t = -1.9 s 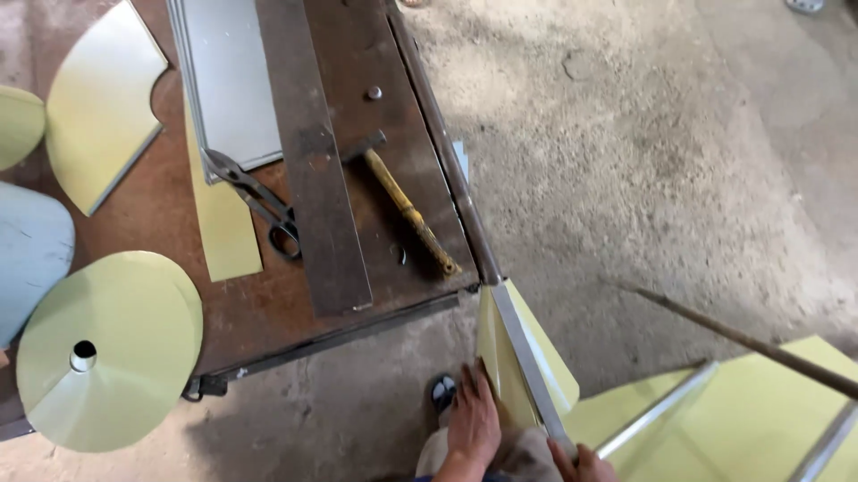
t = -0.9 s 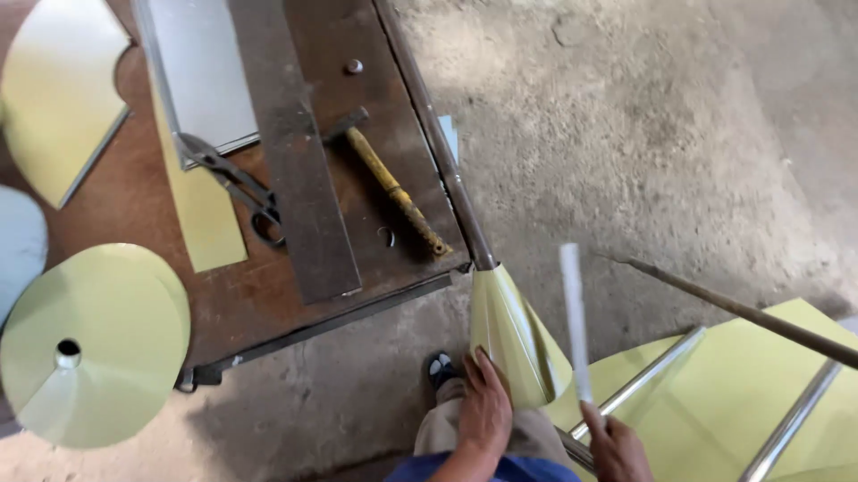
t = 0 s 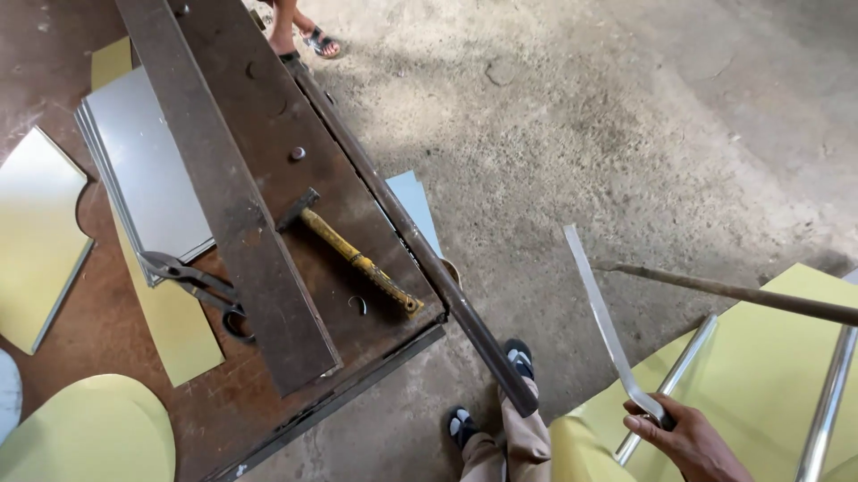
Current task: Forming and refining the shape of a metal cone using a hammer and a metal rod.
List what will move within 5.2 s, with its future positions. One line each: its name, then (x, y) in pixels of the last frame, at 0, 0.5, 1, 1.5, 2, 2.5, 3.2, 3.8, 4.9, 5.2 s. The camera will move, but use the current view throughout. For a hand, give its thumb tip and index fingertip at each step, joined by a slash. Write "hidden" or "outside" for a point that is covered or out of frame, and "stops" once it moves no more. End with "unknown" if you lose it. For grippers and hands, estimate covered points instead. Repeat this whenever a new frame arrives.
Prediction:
yellow sheet-metal cone: (579, 392) (629, 411) (594, 367) (655, 413) (580, 443) (494, 353) (487, 349) (491, 351) stops
flat metal bar with bent handle: (607, 332) (600, 261) (625, 240) (715, 353) (615, 356) (519, 291) (525, 374) (527, 363) (534, 363) (531, 375)
right hand: (632, 415)/(637, 411) (659, 380)/(648, 372) (631, 396)/(615, 390) (742, 390)/(703, 396) (605, 420)/(614, 409) (523, 373)/(538, 355) (564, 455)/(580, 439) (565, 434)/(582, 438) (570, 446)/(590, 455) (574, 446)/(593, 455)

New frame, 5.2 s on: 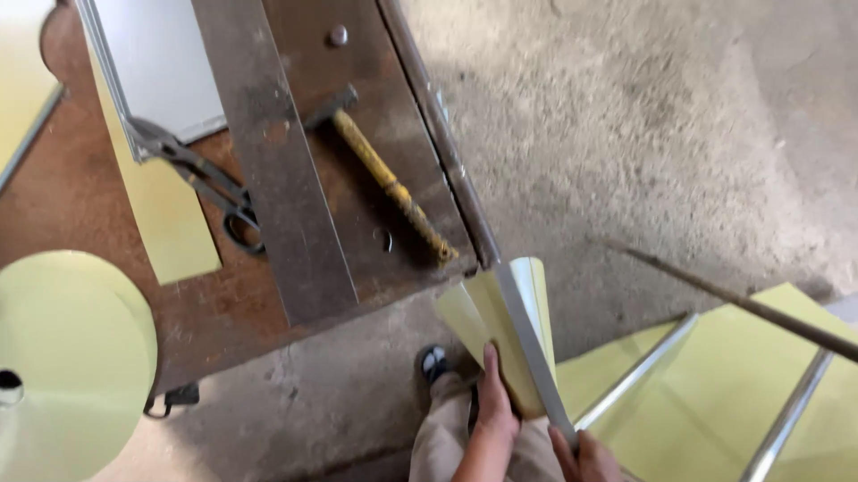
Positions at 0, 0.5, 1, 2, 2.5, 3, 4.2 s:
flat metal bar with bent handle: (532, 355) (539, 343) (531, 352) (571, 326) (532, 347) (584, 346) (632, 355)
left hand: (487, 349)/(505, 340) (471, 359)/(513, 346) (480, 349)/(507, 339) (481, 353)/(512, 342) (493, 348)/(507, 345) (495, 348)/(506, 346) (483, 348)/(511, 340)
right hand: (563, 432)/(579, 442) (559, 427)/(572, 429) (561, 425)/(576, 422) (574, 433)/(585, 441) (559, 422)/(576, 426) (572, 433)/(583, 435) (567, 438)/(582, 447)

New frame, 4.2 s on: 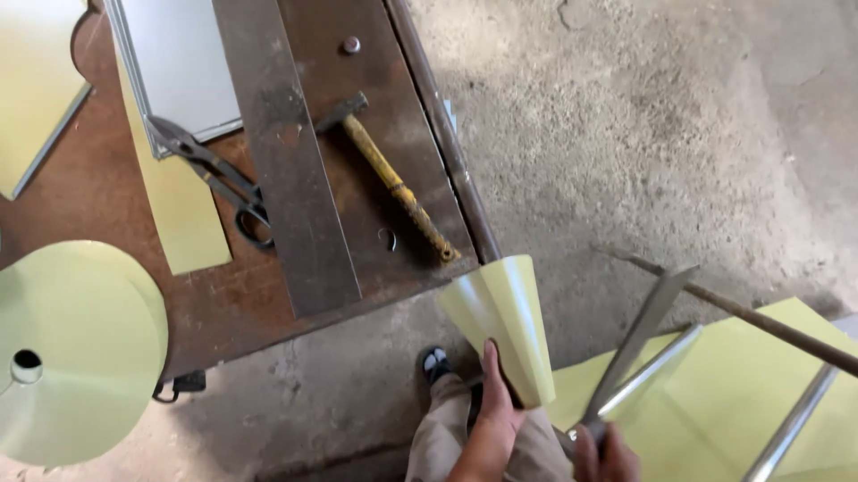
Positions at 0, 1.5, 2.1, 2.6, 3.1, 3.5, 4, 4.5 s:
flat metal bar with bent handle: (630, 351) (537, 335) (531, 347) (563, 349) (544, 343) (638, 383) (561, 373) (560, 384)
left hand: (484, 342)/(511, 336) (485, 345)/(512, 338) (503, 345)/(491, 350) (497, 337)/(498, 340) (488, 343)/(509, 338) (480, 331)/(500, 320) (486, 340)/(495, 337) (506, 354)/(510, 344)
right hand: (566, 431)/(581, 441) (560, 426)/(575, 437) (559, 424)/(573, 433) (568, 434)/(586, 452) (560, 425)/(578, 440) (605, 448)/(616, 463) (579, 445)/(595, 458) (570, 452)/(589, 439)

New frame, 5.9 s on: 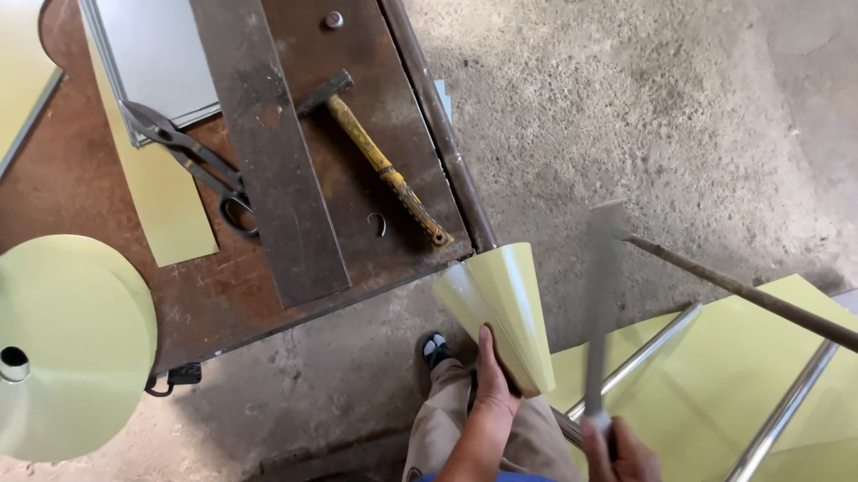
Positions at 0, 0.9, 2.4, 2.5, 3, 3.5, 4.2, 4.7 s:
yellow sheet-metal cone: (500, 313) (521, 347) (515, 330) (503, 330) (491, 336) (493, 344) (511, 341) (504, 336)
flat metal bar with bent handle: (599, 315) (426, 219) (370, 217) stops
left hand: (481, 331)/(506, 320) (494, 359)/(500, 361) (503, 340)/(456, 344) (486, 321)/(445, 334) (464, 309)/(434, 309) (477, 304)/(429, 312) (498, 295)/(437, 309) (472, 282)/(426, 306)
right hand: (577, 425)/(593, 443) (457, 305)/(481, 314) (556, 312)/(543, 304) (545, 308)/(531, 312) (521, 272)/(527, 300) (514, 266)/(512, 275) (531, 266)/(540, 276) (514, 265)/(528, 272)

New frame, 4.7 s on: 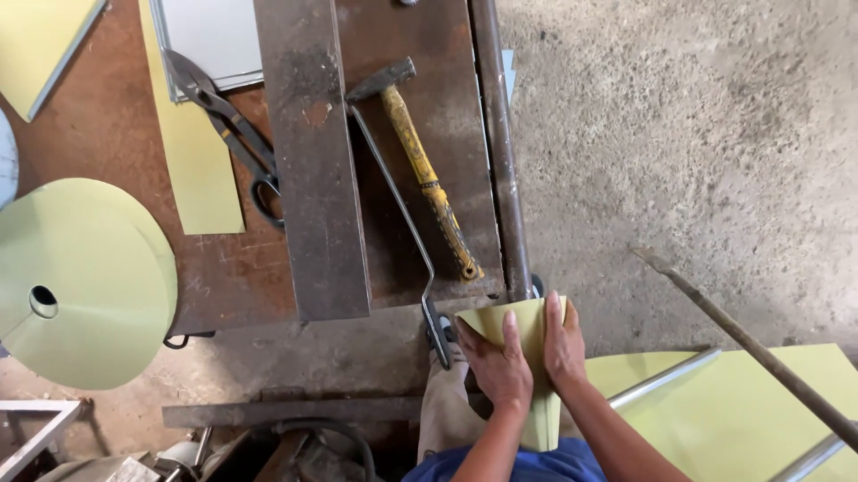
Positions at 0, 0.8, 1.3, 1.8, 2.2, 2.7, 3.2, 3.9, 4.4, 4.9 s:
left hand: (508, 310)/(452, 314) (517, 328)/(455, 323) (548, 333)/(457, 325) (517, 325)/(457, 323) (517, 328)/(459, 327) (525, 330)/(460, 327) (519, 331)/(455, 333) (511, 336)/(472, 327) (508, 332)/(470, 327) (519, 328)/(467, 326)
right hand: (555, 292)/(565, 293) (576, 305)/(562, 314) (579, 307)/(566, 317) (566, 301)/(571, 309) (565, 305)/(576, 312) (572, 307)/(569, 315) (576, 306)/(561, 312) (574, 312)/(571, 314) (570, 308)/(571, 311) (576, 305)/(565, 312)

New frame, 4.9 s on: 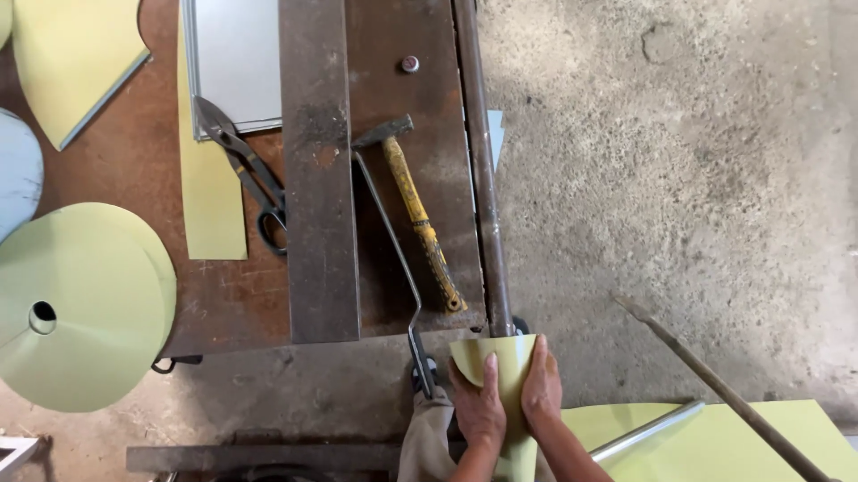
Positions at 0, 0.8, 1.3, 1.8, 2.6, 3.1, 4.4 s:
left hand: (493, 362)/(447, 364) (487, 365)/(442, 362) (509, 369)/(441, 365) (493, 367)/(458, 353) (507, 367)/(437, 362) (504, 364)/(441, 358) (526, 373)/(442, 362)
right hand: (546, 343)/(538, 353) (548, 347)/(535, 351) (550, 349)/(533, 359) (536, 345)/(538, 351) (537, 342)/(532, 347) (538, 338)/(532, 346) (542, 342)/(521, 362)

